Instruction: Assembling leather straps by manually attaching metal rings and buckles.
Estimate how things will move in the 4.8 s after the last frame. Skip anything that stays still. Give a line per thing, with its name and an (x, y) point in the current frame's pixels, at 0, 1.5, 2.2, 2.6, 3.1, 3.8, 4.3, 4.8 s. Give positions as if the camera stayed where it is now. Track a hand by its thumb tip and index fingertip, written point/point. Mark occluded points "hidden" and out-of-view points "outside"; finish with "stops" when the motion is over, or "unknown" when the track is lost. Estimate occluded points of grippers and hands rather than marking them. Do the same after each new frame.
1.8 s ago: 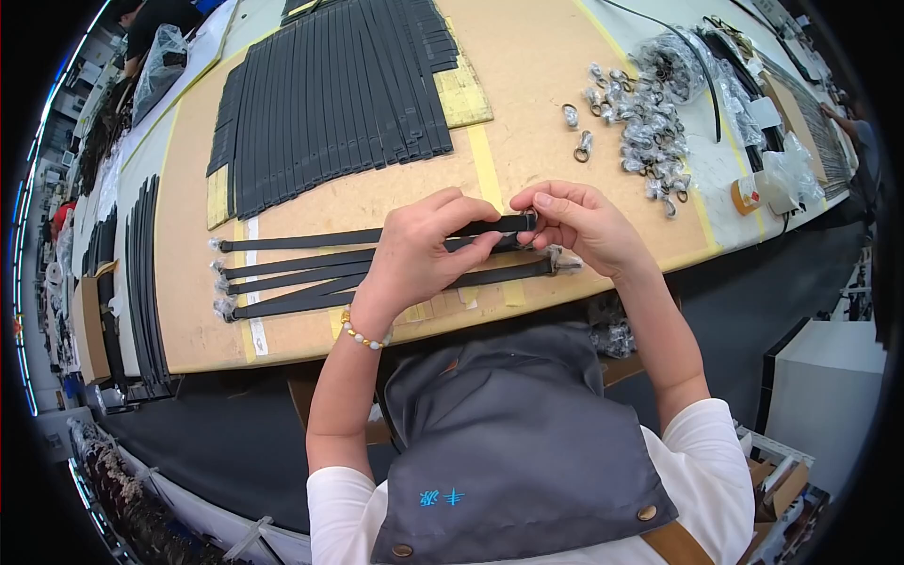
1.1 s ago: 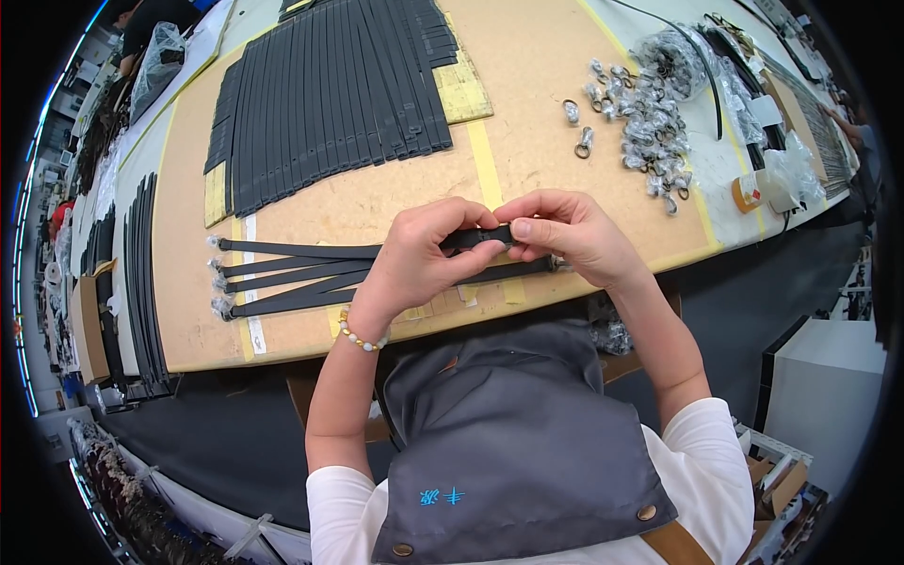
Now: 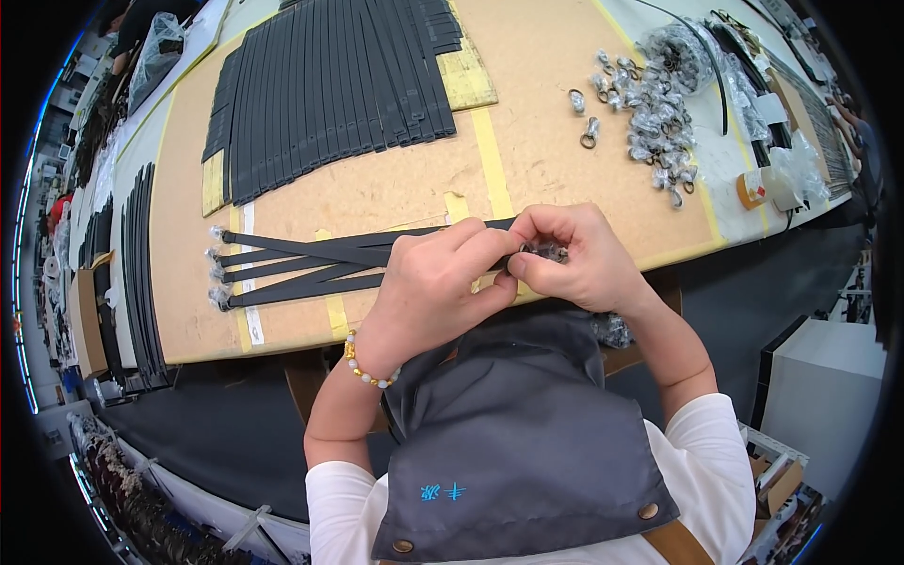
black leather strap: (367, 256) (364, 276) (363, 270) (363, 270) (355, 275) (355, 279) (361, 284) (368, 273)
metal ring clasp: (540, 253) (534, 248) (526, 253) (526, 258) stops
left hand: (501, 268)/(511, 247) (497, 270)/(489, 247) (494, 275)/(490, 256) (499, 281)/(497, 262) (494, 294)/(476, 267) (494, 294)/(472, 270) (507, 302)/(488, 279) (486, 278)/(487, 266)
right hand: (509, 266)/(508, 259) (505, 257)/(507, 257) (507, 259)/(505, 269) (503, 267)/(506, 285) (505, 272)/(524, 295) (514, 274)/(513, 291) (502, 275)/(536, 295) (519, 273)/(519, 289)

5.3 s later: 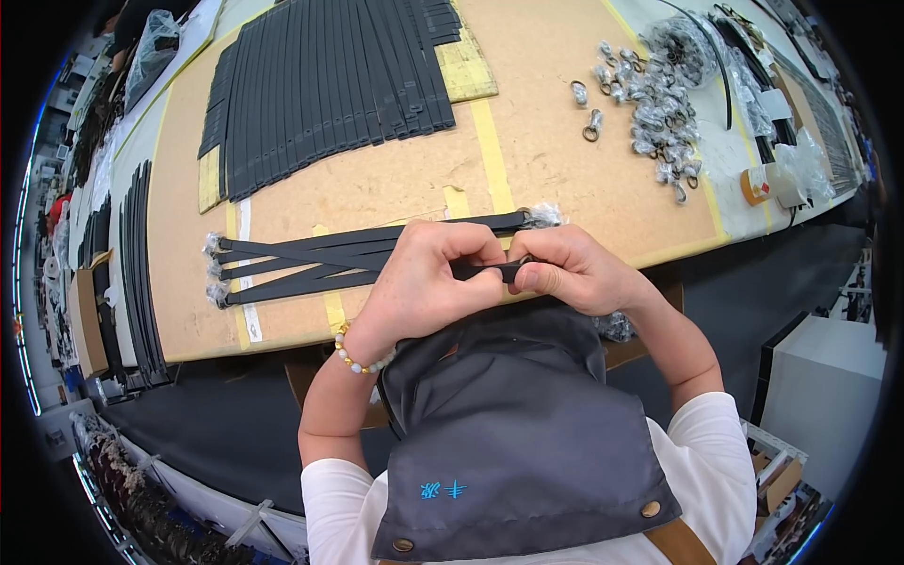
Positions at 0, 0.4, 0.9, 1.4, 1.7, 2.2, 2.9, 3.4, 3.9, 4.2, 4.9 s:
black leather strap: (367, 261) (366, 261) (365, 264) (364, 263) (364, 265) (364, 258) (353, 251) (345, 246) hidden hidden hidden
bundle of black straps with clasps: (376, 249) (376, 249) (376, 249) (376, 249) (376, 249) (376, 249) (376, 249) (341, 264) (348, 242) (286, 237) (154, 246)
left hand: (489, 277)/(488, 275) (487, 275)/(482, 271) (488, 285)/(483, 278) (486, 272)/(481, 273) (486, 287)/(486, 275) (486, 275)/(487, 272) (497, 275)/(494, 252) (468, 267)/(474, 238) (311, 260)/(294, 231) (227, 298)/(218, 284) (175, 297)/(164, 302)
right hand: (515, 277)/(521, 283) (509, 273)/(514, 276) (513, 274)/(512, 282) (510, 276)/(516, 280) (514, 269)/(515, 277) (512, 274)/(518, 281) (527, 259)/(536, 266) (529, 265)/(527, 225) (557, 228)/(549, 210) (478, 147)/(457, 125) (265, 196)/(253, 189)

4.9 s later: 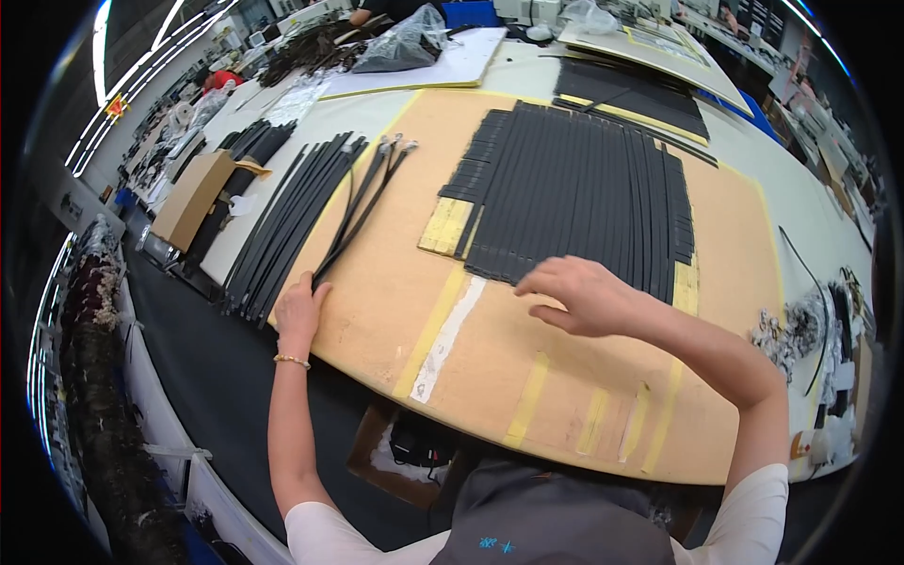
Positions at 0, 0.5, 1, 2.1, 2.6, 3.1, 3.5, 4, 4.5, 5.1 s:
yellow board covered with straps: (576, 195) (576, 195) (575, 208) (605, 231) stops
batch of flat black straps: hidden hidden hidden hidden hidden (662, 257) (665, 257) (666, 289) (667, 301) (660, 319)
left hand: (327, 284)/(309, 277) (357, 254)/(334, 240) (428, 217)/(408, 225) (532, 248)/(535, 229) (664, 325)/(669, 303) (653, 324)/(660, 303) (655, 323)/(661, 301) (636, 310)/(640, 282) unknown
right hand: (539, 310)/(527, 294) (703, 327)/(711, 309) (691, 309)/(695, 295) (694, 323)/(693, 320) (690, 322)/(691, 318) (667, 243)/(681, 221) (660, 265)/(680, 242) (672, 305)/(695, 282) (676, 307)/(698, 286) (661, 337)/(684, 308)

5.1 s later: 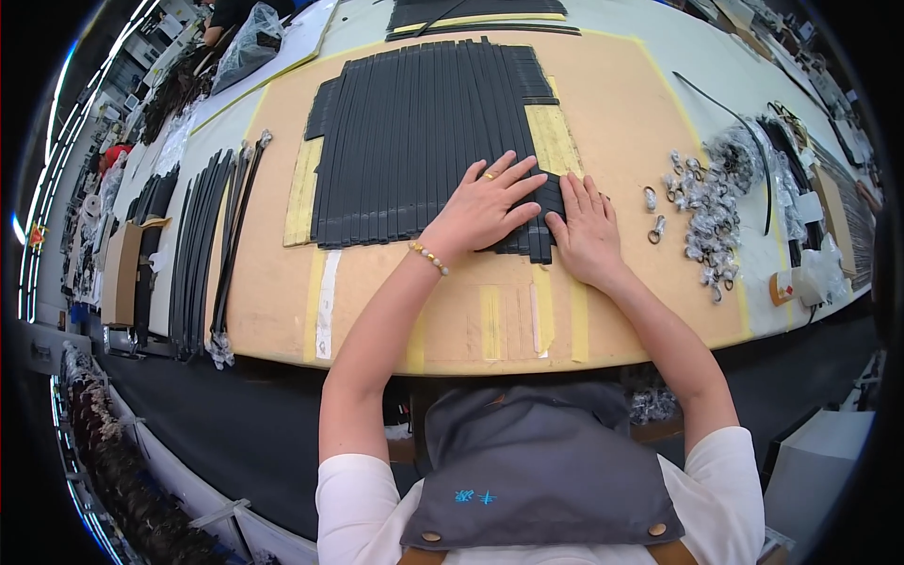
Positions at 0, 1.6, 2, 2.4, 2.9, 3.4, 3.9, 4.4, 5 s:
batch of flat black straps: (544, 198) (525, 222) (533, 258) (525, 275) (522, 283) (511, 275) (519, 279) (502, 303) (450, 273)
black leather strap: hidden hidden hidden hidden hidden hidden hidden (502, 330) (445, 303)
black leather strap: hidden hidden hidden hidden hidden hidden hidden (502, 320) (447, 291)
left hand: (534, 206)/(540, 174) (436, 198)/(437, 169) (579, 269)/(580, 228) (606, 313)/(604, 256) (495, 264)/(491, 213) (415, 212)/(405, 164) (452, 228)/(457, 191) (466, 309)/(455, 259) (392, 266)/(381, 233)
right hand: (551, 215)/(569, 178) (578, 247)/(597, 209) (606, 308)/(626, 264) (639, 325)/(648, 279) stops

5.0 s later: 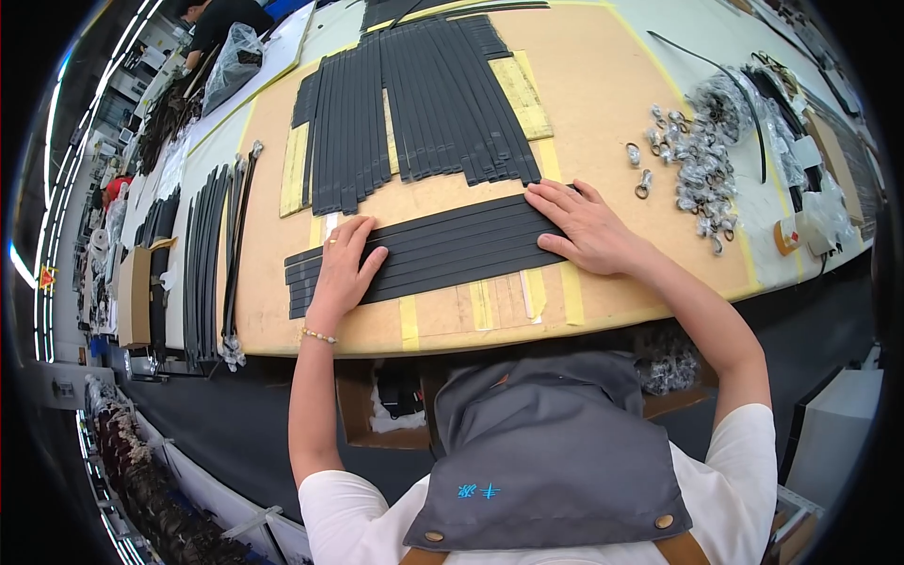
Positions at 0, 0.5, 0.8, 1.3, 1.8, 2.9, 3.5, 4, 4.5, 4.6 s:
batch of flat black straps: (435, 249) (445, 244) (445, 256) (458, 236) stops
black leather strap: (438, 281) (440, 278) (411, 292) (428, 276) (434, 276) (442, 302) (452, 305) (447, 309) (444, 320) (443, 321)
metal ring clasp: (644, 185) (644, 185) (644, 185) (643, 209) (690, 245) (582, 272) (570, 302) (584, 305) (590, 300) (590, 300)
left hand: (383, 251)/(370, 221) (419, 239)/(410, 206) (511, 273)/(498, 213) (490, 262)/(482, 206) (530, 271)/(525, 260) (540, 291)/(542, 272) (552, 313)/(555, 295) (556, 324)/(562, 307) (553, 321)/(549, 303) (554, 320)/(550, 303)
right hand: (544, 238)/(535, 193) (534, 240)/(527, 192) (541, 238)/(534, 199) (652, 216)/(646, 206) (691, 246)/(688, 240) (591, 263)/(578, 256) (588, 293)/(576, 286) (565, 319)/(563, 314) (567, 310)/(564, 314) (566, 311)/(564, 315)

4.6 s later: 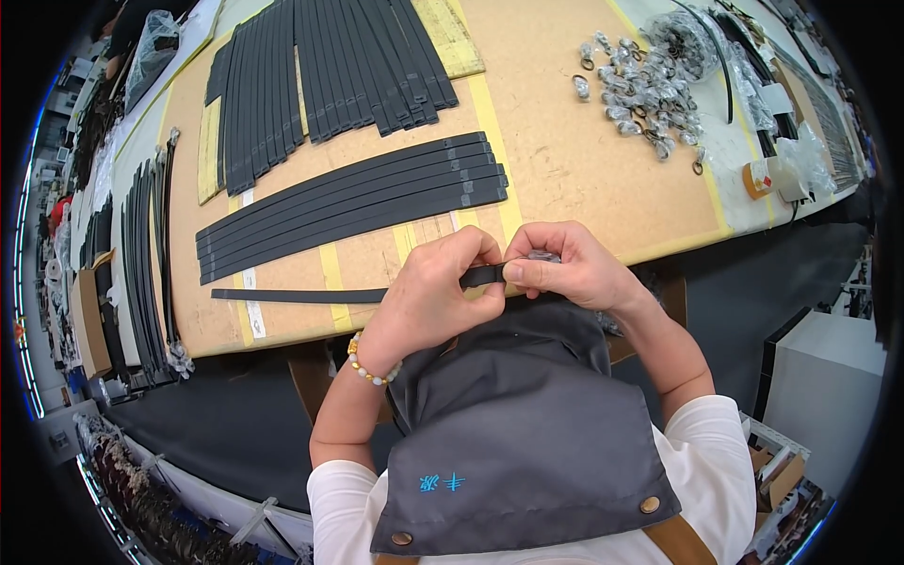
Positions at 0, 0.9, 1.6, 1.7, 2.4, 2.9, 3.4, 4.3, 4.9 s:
black leather strap: (353, 226) (353, 226) (353, 226) (353, 226) (355, 229) (356, 243) (367, 260) (363, 280) (364, 278)
metal ring clasp: (537, 257) (528, 265) (520, 274) (523, 273) (553, 240) (553, 240) (553, 240) hidden hidden
metal ring clasp: (581, 88) (581, 88) (581, 88) (581, 88) (540, 135) (523, 185) (511, 220) (542, 227) (538, 232)
left hand: (496, 281)/(489, 263) (496, 285)/(500, 254) (471, 300)/(499, 251) (475, 297)/(499, 252) (468, 210)/(463, 198) (475, 210)/(463, 193) (494, 234)/(488, 214) (497, 256)/(485, 236) (495, 258)/(488, 240)
right hand: (509, 271)/(508, 275) (503, 275)/(507, 278) (497, 288)/(502, 299) (497, 285)/(503, 296) (550, 134)/(555, 133) (533, 191)/(524, 170) (535, 211)/(518, 199) (510, 243)/(512, 246) (508, 246)/(511, 251)

